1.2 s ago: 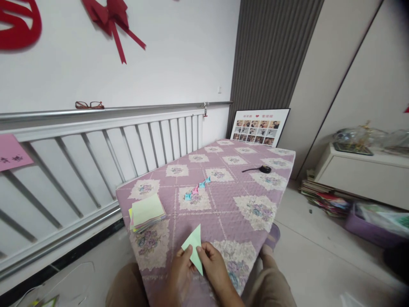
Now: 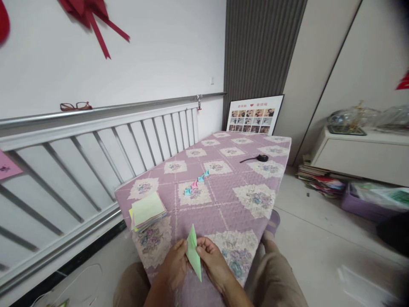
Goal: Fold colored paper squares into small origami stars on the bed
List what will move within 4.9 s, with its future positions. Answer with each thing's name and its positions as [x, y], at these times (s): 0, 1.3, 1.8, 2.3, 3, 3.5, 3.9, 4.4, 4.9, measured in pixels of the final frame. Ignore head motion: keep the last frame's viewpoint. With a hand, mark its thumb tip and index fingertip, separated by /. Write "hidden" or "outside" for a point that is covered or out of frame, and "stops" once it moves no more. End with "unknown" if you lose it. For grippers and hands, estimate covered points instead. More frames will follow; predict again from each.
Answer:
light green origami paper: [194, 252] [195, 255] [195, 257] [192, 259] [186, 269] stops
left hand: [190, 240]/[192, 246] [190, 252]/[193, 248] [188, 253]/[194, 252] [181, 260]/[189, 250] [173, 269]/[184, 257] [178, 266]/[186, 255] [180, 272]/[188, 260] [184, 285]/[189, 266] [184, 298]/[191, 276]
right hand: [195, 246]/[195, 246] [191, 252]/[189, 251] [195, 251]/[194, 253] [193, 257]/[191, 256] [198, 263]/[189, 264] [199, 264]/[190, 262] [198, 267]/[189, 265] [199, 269]/[188, 263] [199, 272]/[189, 263]

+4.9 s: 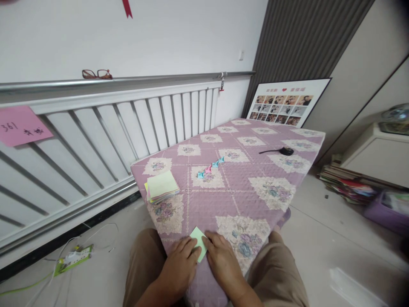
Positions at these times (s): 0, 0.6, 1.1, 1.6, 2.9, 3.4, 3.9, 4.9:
light green origami paper: [199, 242] [198, 237] [194, 241] [197, 241] [196, 244] [195, 245] [199, 239] [204, 251]
left hand: [195, 264]/[202, 248] [200, 289]/[203, 260] [198, 290]/[202, 261] [195, 289]/[202, 257] [196, 236]/[199, 227] [195, 236]/[198, 230] [193, 231]/[196, 229] [195, 249]/[196, 232]
right hand: [210, 247]/[200, 238] [193, 264]/[189, 239] [193, 272]/[191, 237] [207, 240]/[202, 234] [205, 256]/[197, 249] [205, 257]/[200, 254] [209, 244]/[213, 222] [210, 244]/[206, 228]

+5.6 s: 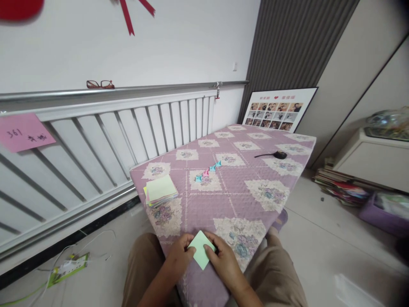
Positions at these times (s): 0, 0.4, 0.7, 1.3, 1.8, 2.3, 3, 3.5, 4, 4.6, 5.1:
left hand: [192, 250]/[199, 242] [192, 251]/[195, 243] [190, 251]/[194, 243] [189, 251]/[194, 243] [189, 248]/[191, 250] [190, 251]/[193, 254] [191, 267]/[200, 255] [187, 272]/[196, 261] [198, 258]/[202, 254] [196, 267]/[203, 258] [195, 264]/[202, 256]
right hand: [207, 245]/[202, 233] [207, 248]/[201, 236] [207, 248]/[201, 237] [207, 247]/[201, 237] [208, 248]/[205, 248] [210, 250]/[203, 251] [212, 260]/[204, 253] [206, 255]/[207, 259] [208, 251]/[205, 235] [207, 247]/[206, 245] [207, 248]/[206, 253]

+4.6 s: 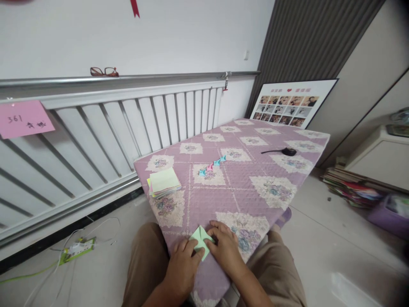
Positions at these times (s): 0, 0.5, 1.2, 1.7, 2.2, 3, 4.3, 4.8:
light green origami paper: [202, 241] [201, 241] [201, 241] [202, 242] [199, 241] [202, 242] [203, 237] [205, 251]
left hand: [198, 257]/[205, 250] [197, 255]/[204, 248] [198, 260]/[205, 250] [195, 267]/[205, 256] [194, 267]/[205, 259] [197, 245]/[195, 234] [197, 239]/[201, 239] [201, 254]/[200, 256]
right hand: [210, 239]/[208, 238] [209, 240]/[208, 245] [212, 249]/[204, 245] [219, 249]/[213, 243] [207, 241]/[207, 242] [208, 242]/[208, 237] [209, 240]/[208, 243] [210, 253]/[209, 256]

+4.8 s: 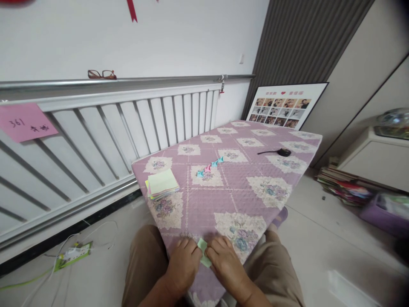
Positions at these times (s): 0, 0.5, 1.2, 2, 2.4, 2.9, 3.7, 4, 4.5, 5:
left hand: [199, 255]/[199, 257] [194, 258]/[195, 262] [193, 249]/[193, 256] [204, 255]/[207, 254] [201, 254]/[207, 252] [190, 256]/[200, 244] [193, 257]/[194, 259] [193, 254]/[193, 258] [195, 251]/[196, 253] [203, 250]/[202, 245]
right hand: [209, 253]/[207, 257] [211, 253]/[214, 257] [211, 247]/[216, 254] [212, 245]/[218, 253] [218, 249]/[213, 246] [207, 267]/[199, 252] [206, 259]/[201, 253] [206, 257]/[203, 253] [206, 254]/[205, 257] [208, 246]/[210, 258]

